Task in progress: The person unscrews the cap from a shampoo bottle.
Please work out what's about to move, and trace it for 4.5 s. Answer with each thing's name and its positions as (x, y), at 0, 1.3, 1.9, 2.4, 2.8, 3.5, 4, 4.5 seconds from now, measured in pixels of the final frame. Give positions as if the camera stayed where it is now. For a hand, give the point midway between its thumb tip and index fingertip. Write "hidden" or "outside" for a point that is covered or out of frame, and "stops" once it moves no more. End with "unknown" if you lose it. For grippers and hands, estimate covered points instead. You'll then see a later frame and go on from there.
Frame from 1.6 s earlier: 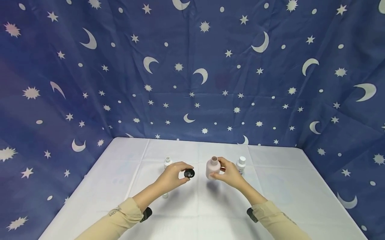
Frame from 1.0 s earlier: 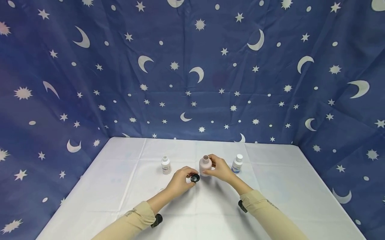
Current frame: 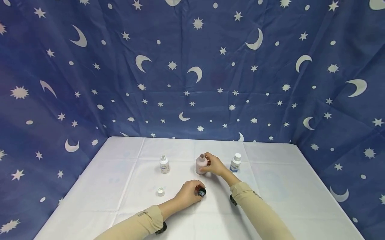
left hand: (203, 193) (202, 194) (202, 194) (201, 194) (201, 194) (198, 190) (195, 183) (198, 176)
right hand: (200, 164) (200, 163) (200, 164) (201, 163) (202, 164) (205, 166) (208, 167) (213, 170)

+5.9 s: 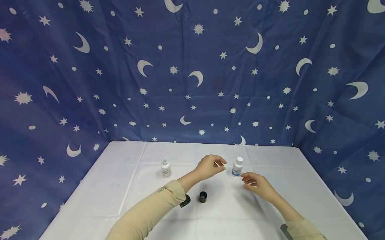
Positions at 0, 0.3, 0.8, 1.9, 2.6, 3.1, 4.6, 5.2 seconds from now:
white bottle with blue label: (238, 169) (238, 169) (238, 169) (237, 169) (238, 169) (237, 169) (232, 166) (221, 174)
white bottle cap: (239, 159) (239, 159) (239, 159) (240, 160) (240, 160) (239, 161) (227, 157) (213, 166)
left hand: (225, 166) (231, 161) (236, 154) (242, 160) (242, 160) (241, 161) (230, 158) (216, 167)
right hand: (240, 181) (241, 179) (244, 172) (235, 169) (234, 168) (235, 168) (227, 167) (216, 176)

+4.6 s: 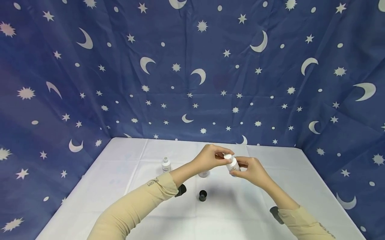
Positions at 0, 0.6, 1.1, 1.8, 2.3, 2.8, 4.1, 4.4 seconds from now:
white bottle with blue label: (233, 166) (221, 174) (216, 181) (213, 178) (214, 174) (214, 173) (213, 178) (212, 179)
white bottle cap: (228, 157) (214, 166) (207, 176) (205, 170) (207, 166) (206, 166) (203, 172) (203, 174)
left hand: (232, 158) (217, 167) (209, 176) (207, 171) (211, 169) (208, 166) (205, 172) (203, 172)
right hand: (228, 167) (217, 175) (211, 184) (208, 179) (209, 176) (210, 176) (209, 182) (208, 183)

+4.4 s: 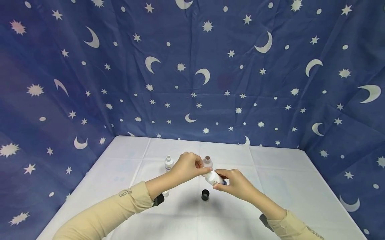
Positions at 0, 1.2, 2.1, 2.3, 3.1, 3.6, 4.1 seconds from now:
white bottle cap: (206, 173) (205, 172) (207, 168) stops
left hand: (206, 171) (208, 168) (207, 168) (207, 167) stops

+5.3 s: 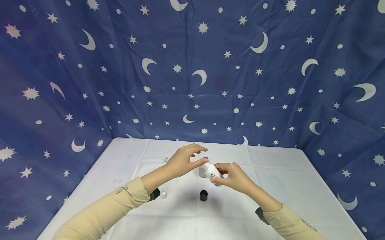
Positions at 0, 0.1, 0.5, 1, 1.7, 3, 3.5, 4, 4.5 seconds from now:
left hand: (207, 156) (206, 158) (205, 162) (202, 164) (204, 163) (205, 165) (204, 164) (203, 162) (201, 162)

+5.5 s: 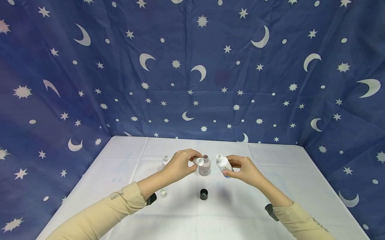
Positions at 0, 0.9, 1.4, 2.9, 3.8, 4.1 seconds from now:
white bottle with blue label: (224, 166) (234, 163) (237, 162) (236, 166) (239, 168) (239, 167)
white bottle cap: (200, 161) (203, 167) (208, 166) (221, 184) (229, 193) (232, 194)
left hand: (199, 162) (203, 167) (208, 167) (223, 186) (230, 194) (232, 196)
right hand: (222, 167) (230, 163) (235, 161) (235, 164) (238, 166) (238, 167)

